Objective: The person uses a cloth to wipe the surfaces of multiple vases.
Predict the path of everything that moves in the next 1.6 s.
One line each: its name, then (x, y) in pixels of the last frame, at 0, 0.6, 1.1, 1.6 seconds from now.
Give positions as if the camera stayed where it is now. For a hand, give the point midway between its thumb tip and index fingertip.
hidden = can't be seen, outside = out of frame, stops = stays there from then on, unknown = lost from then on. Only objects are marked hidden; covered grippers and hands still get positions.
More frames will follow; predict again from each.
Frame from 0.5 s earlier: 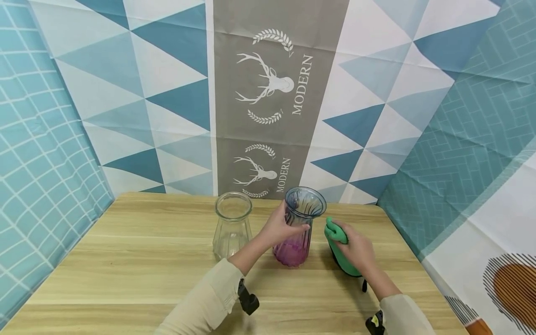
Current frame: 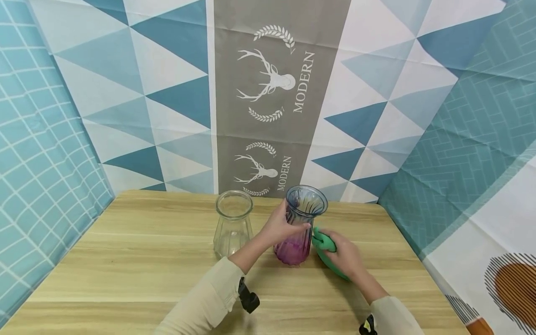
left hand: (300, 210) (300, 210) (293, 219) (278, 231)
right hand: (318, 243) (315, 255) (310, 259) (311, 255)

